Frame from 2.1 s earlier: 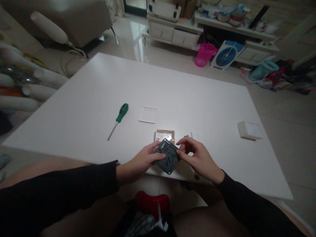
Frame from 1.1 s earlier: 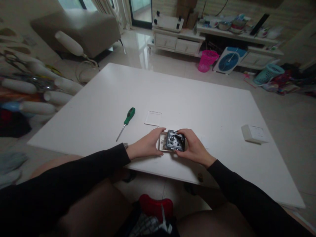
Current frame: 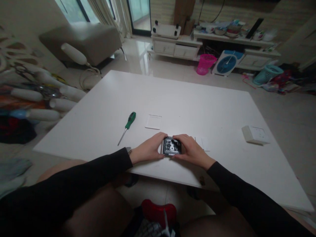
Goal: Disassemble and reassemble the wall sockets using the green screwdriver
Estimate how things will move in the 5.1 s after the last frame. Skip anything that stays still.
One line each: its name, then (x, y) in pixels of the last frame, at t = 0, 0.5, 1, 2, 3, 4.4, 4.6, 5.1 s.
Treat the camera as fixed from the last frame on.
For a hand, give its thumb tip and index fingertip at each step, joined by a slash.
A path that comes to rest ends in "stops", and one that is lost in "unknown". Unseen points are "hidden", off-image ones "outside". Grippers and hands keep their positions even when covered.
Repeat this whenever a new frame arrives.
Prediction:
green screwdriver: (128, 125) (128, 125) (128, 125) hidden (147, 117) (152, 123) stops
small metal screw: hidden hidden hidden hidden (190, 135) (180, 143) (180, 143) (178, 144)
left hand: (166, 156)/(171, 139) (167, 158)/(169, 139) (165, 156)/(168, 139) (149, 126)/(146, 116) (151, 117)/(150, 119) (159, 125)/(155, 121) stops
right hand: (173, 156)/(172, 140) (172, 155)/(171, 141) (190, 136)/(189, 131) (192, 138)/(189, 140) (191, 133)/(188, 131) (180, 145)/(179, 147) (180, 145)/(179, 147) (177, 148)/(177, 144)

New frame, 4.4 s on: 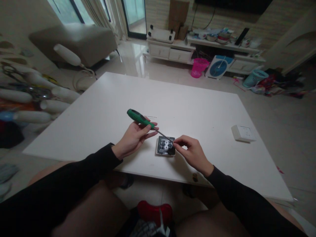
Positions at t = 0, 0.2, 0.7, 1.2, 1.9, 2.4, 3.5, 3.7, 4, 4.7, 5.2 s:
dark grey socket module: (166, 145) (166, 145) (166, 145) (166, 146) (162, 146) (163, 147) (160, 150) stops
green screwdriver: (146, 123) (146, 124) (146, 124) (143, 121) (142, 122) (142, 121) (146, 125) (148, 126) (151, 127) (155, 128) (157, 129)
small metal screw: (174, 142) (174, 143) (172, 144) (170, 143) (173, 145) (172, 144) (166, 148) hidden hidden hidden hidden
left hand: (153, 125)/(149, 122) (153, 125)/(150, 122) (154, 126)/(150, 122) (152, 126)/(149, 121) (151, 125)/(147, 120) (152, 124)/(148, 120) (156, 131)/(153, 126) (158, 134)/(156, 129) (160, 136)/(159, 131) (164, 138)/(163, 133) (164, 139)/(164, 134)
right hand: (174, 144)/(173, 146) (173, 144)/(173, 147) (171, 147)/(171, 143) (169, 158)/(170, 138) (164, 159)/(166, 137) (165, 158)/(169, 141) (162, 162)/(164, 142) stops

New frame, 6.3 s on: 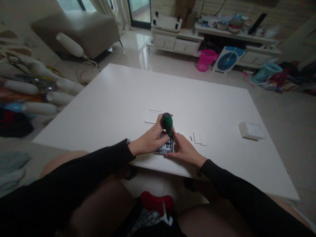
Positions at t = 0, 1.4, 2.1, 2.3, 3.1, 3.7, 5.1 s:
green screwdriver: (168, 126) (177, 130) (173, 129) (175, 127) (175, 126) (177, 127) (171, 131)
left hand: (169, 137)/(174, 122) (175, 139)/(180, 123) (179, 139)/(179, 127) (176, 138)/(179, 123) (176, 137)/(181, 119) (176, 138)/(180, 124) (176, 141)/(179, 121)

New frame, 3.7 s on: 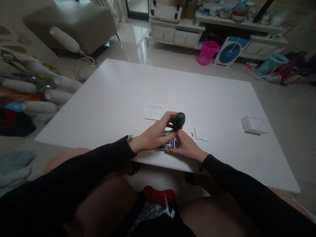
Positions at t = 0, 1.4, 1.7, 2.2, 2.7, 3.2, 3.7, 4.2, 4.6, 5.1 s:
green screwdriver: (178, 122) (172, 126) (175, 125) (177, 129) (174, 128) (177, 127) (174, 125) (177, 127) (174, 125) (174, 126)
left hand: (177, 134)/(181, 120) (177, 137)/(180, 116) (178, 134)/(178, 116) (179, 137)/(184, 124) (182, 136)/(185, 125) (173, 134)/(187, 122) (178, 132)/(178, 129) (177, 135)/(183, 121) (169, 133)/(181, 122) (178, 134)/(177, 129)

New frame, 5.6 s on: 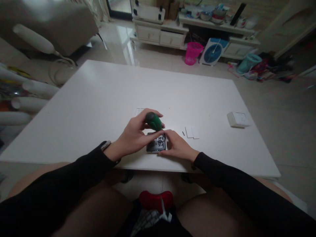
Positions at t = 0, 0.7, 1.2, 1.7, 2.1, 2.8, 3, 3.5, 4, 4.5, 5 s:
green screwdriver: (155, 123) (138, 113) (139, 115) (136, 115) (135, 114) (133, 112) (135, 114) (137, 115) (138, 116) (129, 114) (130, 114)
small metal screw: (183, 134) (177, 136) (173, 137) (169, 130) (169, 130) (168, 129) (170, 130) (167, 132) (165, 132) (154, 129) (154, 131)
left hand: (164, 133)/(162, 118) (149, 117)/(138, 107) (150, 119)/(139, 108) (147, 116)/(135, 108) (147, 116)/(135, 107) (145, 114)/(132, 106) (147, 116)/(133, 108) (148, 118)/(135, 108) (151, 120)/(137, 110) (146, 116)/(130, 107) (146, 117)/(131, 108)
right hand: (159, 155)/(159, 134) (184, 133)/(182, 135) (175, 136)/(174, 137) (171, 131)/(175, 130) (171, 131)/(174, 130) (172, 131)/(174, 129) (171, 131)/(174, 129) (170, 133)/(172, 130) (169, 137)/(170, 132) (174, 134)/(177, 131) (173, 133)/(175, 131)

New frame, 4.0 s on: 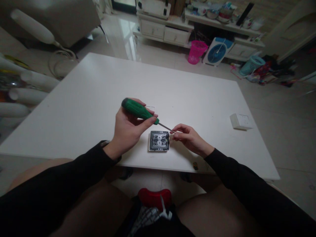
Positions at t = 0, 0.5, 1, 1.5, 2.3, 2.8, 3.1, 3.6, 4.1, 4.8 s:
green screwdriver: (144, 114) (136, 111) (137, 111) (141, 112) (146, 114) (147, 114) (147, 114) (149, 115) (153, 118) (155, 120)
small metal screw: (171, 132) (167, 128) (166, 131) (166, 135) (156, 140) (159, 140) (158, 141) (159, 140) hidden hidden
left hand: (157, 119)/(144, 107) (154, 114)/(137, 104) (153, 115)/(139, 105) (155, 117)/(140, 105) (159, 122)/(147, 110) (160, 120)/(147, 112) (160, 121)/(148, 112) (160, 122)/(150, 113) (163, 127)/(155, 114) (161, 130)/(159, 110)
right hand: (173, 136)/(174, 131) (178, 133)/(181, 131) (177, 133)/(178, 131) (176, 134)/(179, 132) (166, 152)/(163, 131) stops

